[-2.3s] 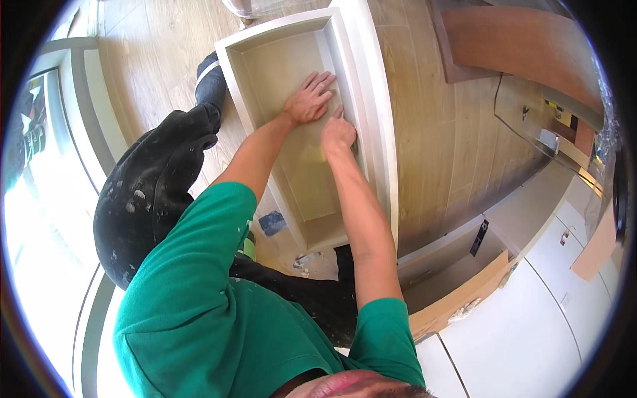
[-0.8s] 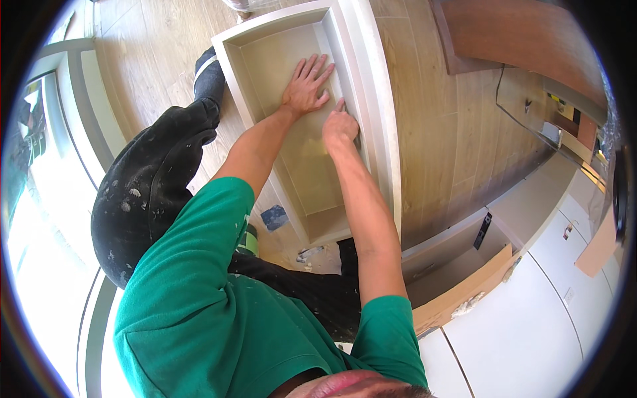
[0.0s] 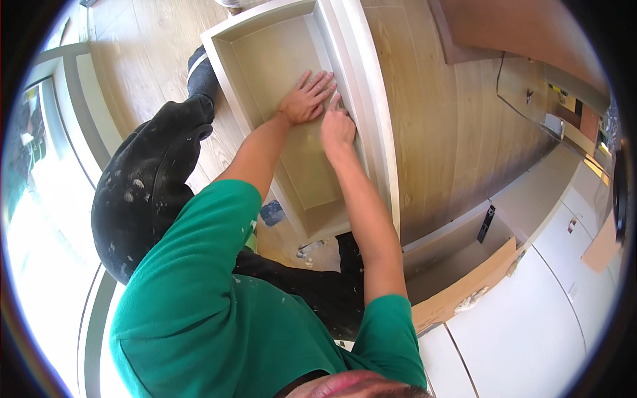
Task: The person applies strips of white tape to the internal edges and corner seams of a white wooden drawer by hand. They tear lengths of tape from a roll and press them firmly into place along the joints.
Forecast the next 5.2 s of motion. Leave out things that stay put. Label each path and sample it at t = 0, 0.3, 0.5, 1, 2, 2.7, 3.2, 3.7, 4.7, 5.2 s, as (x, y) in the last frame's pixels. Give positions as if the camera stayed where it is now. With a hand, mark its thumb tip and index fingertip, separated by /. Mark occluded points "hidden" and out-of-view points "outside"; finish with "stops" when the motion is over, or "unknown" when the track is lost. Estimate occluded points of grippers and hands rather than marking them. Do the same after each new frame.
roll of white masking tape: hidden (344, 145) (348, 163) hidden hidden hidden hidden (349, 207) (355, 221) hidden
strip of white tape: (324, 60) (335, 102) (338, 108) (339, 112) (341, 113) (341, 114) (336, 98) (340, 138) (343, 152) (339, 150)
left hand: (323, 102)/(337, 83) (320, 101)/(337, 82) (320, 100)/(335, 81) (319, 101)/(336, 81) (321, 101)/(337, 82) (321, 103)/(338, 82) (337, 161)/(354, 142) (323, 164)/(342, 143) (348, 199)/(347, 198) (354, 204)/(351, 205)
right hand: (332, 114)/(341, 93) (347, 164)/(350, 137) (349, 179)/(353, 154) (346, 167)/(355, 147) (348, 167)/(356, 147) (347, 167)/(356, 147) (341, 160)/(353, 141) (344, 224)/(360, 204) (353, 232)/(360, 224) (359, 230)/(367, 220)

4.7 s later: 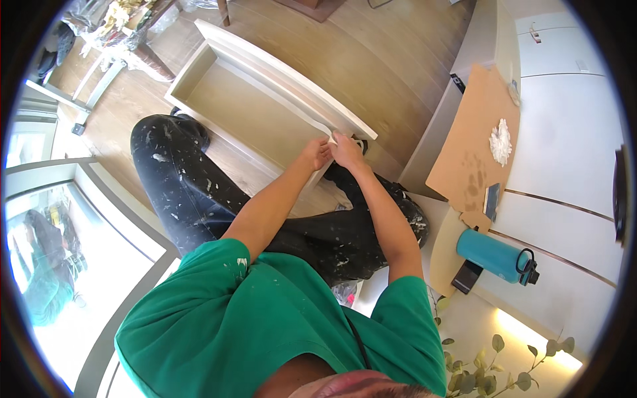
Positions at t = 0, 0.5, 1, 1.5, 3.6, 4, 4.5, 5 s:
roll of white masking tape: (332, 140) hidden hidden hidden (481, 175) stops
strip of white tape: (287, 102) (282, 101) (289, 104) (308, 119) (301, 109) (304, 111) stops
left hand: (323, 134)/(329, 140) (330, 135)/(332, 140) (334, 138)/(337, 143) (323, 138)/(328, 139) (311, 130)/(317, 132) (298, 131)/(300, 112) (288, 134)/(299, 111) (293, 134)/(303, 113)
right hand: (330, 143)/(335, 138) (333, 139)/(340, 132) (340, 144)/(343, 143) (332, 142)/(333, 142) (344, 132)/(347, 136) (345, 136)/(347, 142) (344, 141)/(347, 147) (339, 136)/(343, 142)

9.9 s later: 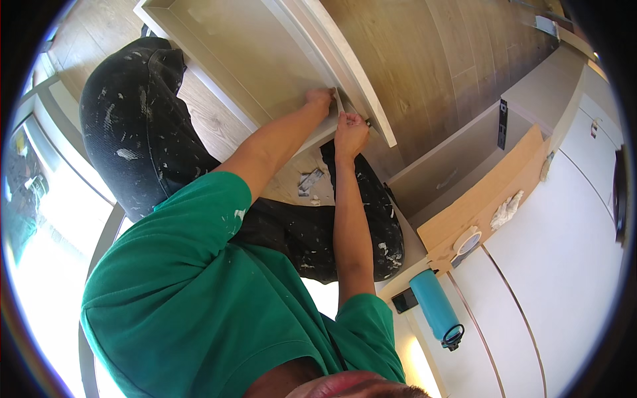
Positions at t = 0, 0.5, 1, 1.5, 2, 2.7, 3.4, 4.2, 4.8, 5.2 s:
strip of white tape: (315, 65) (315, 64) (317, 64) (318, 66) (317, 70) (318, 70) (318, 71) (318, 67) (303, 31) (303, 31)
left hand: (335, 89)/(332, 92) (334, 89)/(332, 91) (332, 89)/(326, 97) (336, 92)/(327, 99) (334, 95)/(328, 102) (336, 106)/(336, 97) (328, 110)/(337, 101) (329, 114)/(340, 102) (320, 100)/(324, 95) (345, 114)/(349, 107)
right hand: (342, 113)/(345, 118) (342, 113)/(345, 117) (342, 113)/(345, 117) (343, 111)/(350, 122) (343, 112)/(349, 122) (344, 112)/(349, 122) (344, 113)/(348, 122) (344, 112)/(348, 122) (360, 136)/(367, 134) (450, 256)/(464, 255)

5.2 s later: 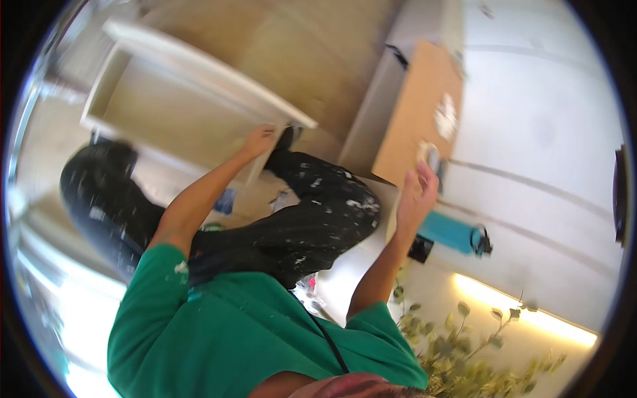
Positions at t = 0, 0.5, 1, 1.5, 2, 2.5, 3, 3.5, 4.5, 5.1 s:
roll of white masking tape: (429, 157) (426, 159) (296, 89) (237, 67) (175, 71) (171, 136) (168, 132) (75, 47) (79, 68) (71, 108)
left hand: (271, 134)/(272, 127) (229, 113)/(229, 99) (259, 106)/(264, 64) (216, 54)/(216, 47) (145, 44)/(139, 46) (119, 103)/(116, 101) (120, 91)/(118, 91) unknown
right hand: (411, 172)/(423, 163) (419, 164)/(427, 159) (309, 114)/(306, 102) (238, 96)/(245, 79) (167, 95)/(175, 56) (172, 143)/(163, 127) (164, 140)/(163, 121) (163, 114)/(159, 95) (155, 116)/(146, 120) (156, 117)/(139, 106)

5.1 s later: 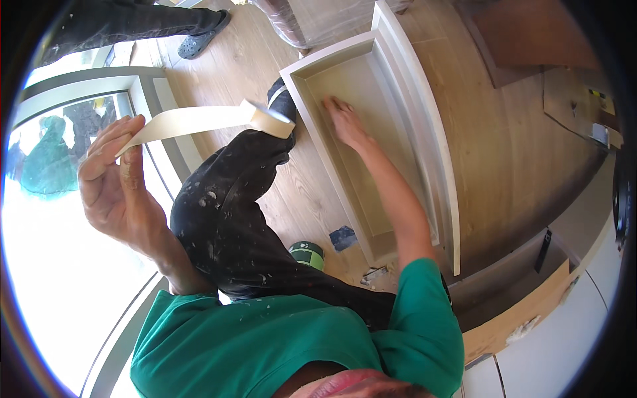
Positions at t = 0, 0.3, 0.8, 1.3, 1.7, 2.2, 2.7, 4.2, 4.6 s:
roll of white masking tape: (268, 118) (277, 92) (257, 198) (335, 320) (345, 212) (347, 168) (326, 133) (325, 145) (314, 120)
left hand: (127, 145)/(124, 140) (145, 139)/(139, 137) (212, 123)/(199, 111) (240, 368)/(197, 328) (316, 174)/(292, 125) (314, 71)/(309, 65) (315, 72)/(312, 69) (315, 76)/(316, 44) (312, 89)/(324, 46)
right hand: (338, 121)/(328, 97) (361, 181)/(355, 171) (383, 237)/(386, 230) (366, 232)/(407, 206) (353, 212)/(381, 194) (345, 177)/(348, 155) (328, 138)/(325, 125) (331, 98)/(337, 94) (342, 136)/(344, 126)

